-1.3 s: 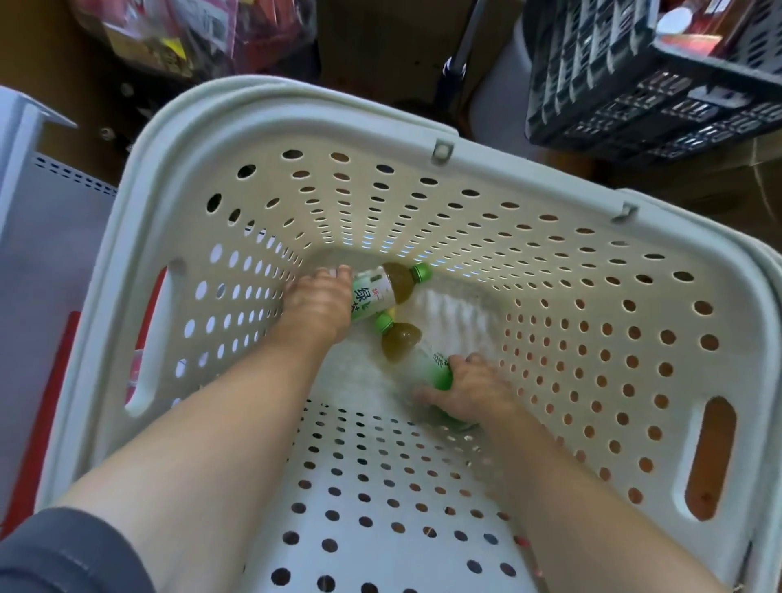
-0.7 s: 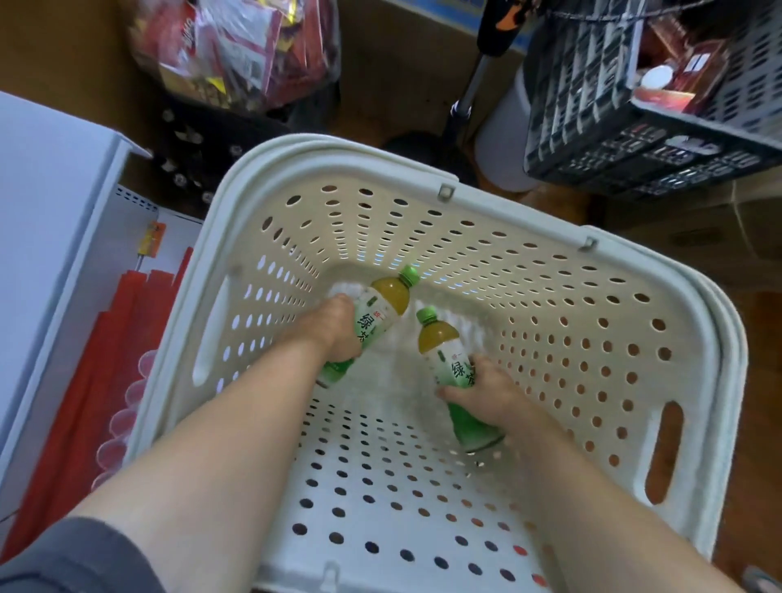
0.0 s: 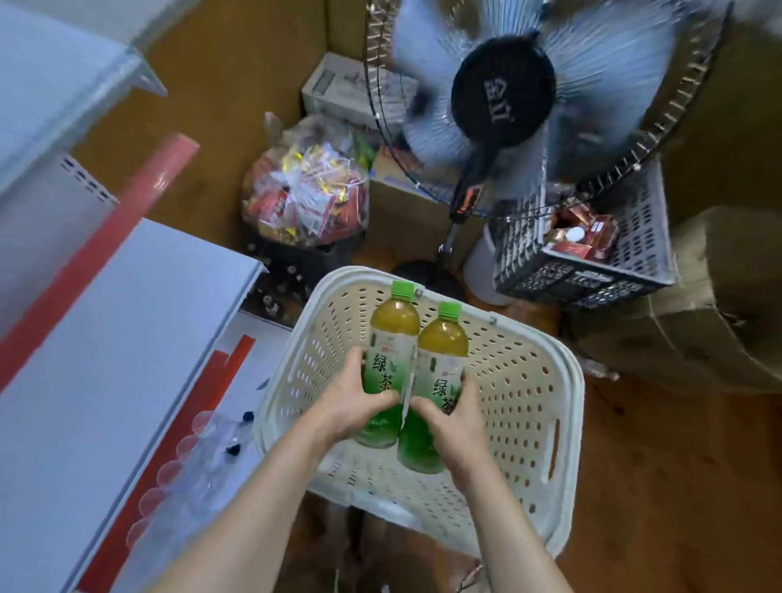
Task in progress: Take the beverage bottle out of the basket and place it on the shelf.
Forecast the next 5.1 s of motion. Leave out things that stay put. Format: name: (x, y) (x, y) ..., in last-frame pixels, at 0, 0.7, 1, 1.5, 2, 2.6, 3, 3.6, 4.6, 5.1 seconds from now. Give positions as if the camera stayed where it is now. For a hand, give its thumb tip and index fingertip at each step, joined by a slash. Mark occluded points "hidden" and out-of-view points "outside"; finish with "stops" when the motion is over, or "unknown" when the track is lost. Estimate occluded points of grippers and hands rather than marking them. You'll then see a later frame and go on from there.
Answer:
green tea bottle: (387, 364) (6, 410) hidden hidden hidden hidden hidden hidden hidden hidden
green tea bottle: (435, 386) (227, 408) hidden hidden hidden outside hidden hidden hidden hidden
left hand: (404, 402)/(383, 359) (102, 376)/(10, 319) unknown
right hand: (406, 400)/(444, 364) (183, 401)/(245, 330) outside unknown

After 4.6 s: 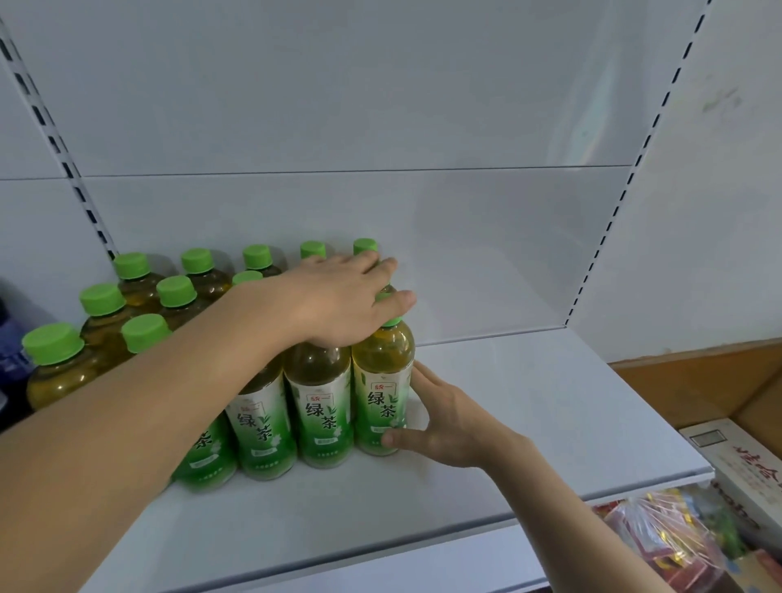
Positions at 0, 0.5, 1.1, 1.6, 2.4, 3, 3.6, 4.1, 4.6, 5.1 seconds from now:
left hand: (411, 294)/(396, 256) (417, 292)/(394, 256) (410, 288)/(395, 254) (376, 296)/(342, 236) (227, 392)/(229, 240) (141, 397)/(141, 254) (108, 419)/(109, 287) (125, 437)/(132, 385) (106, 417)/(116, 302) (49, 374)/(112, 281)
right hand: (380, 442)/(380, 356) (391, 442)/(387, 344) (400, 422)/(370, 313) (406, 375)/(415, 258) (264, 383)/(277, 271) (172, 408)/(185, 287) (95, 396)/(137, 295) (84, 360)/(115, 320) (50, 378)/(94, 314) (67, 377)/(101, 302)

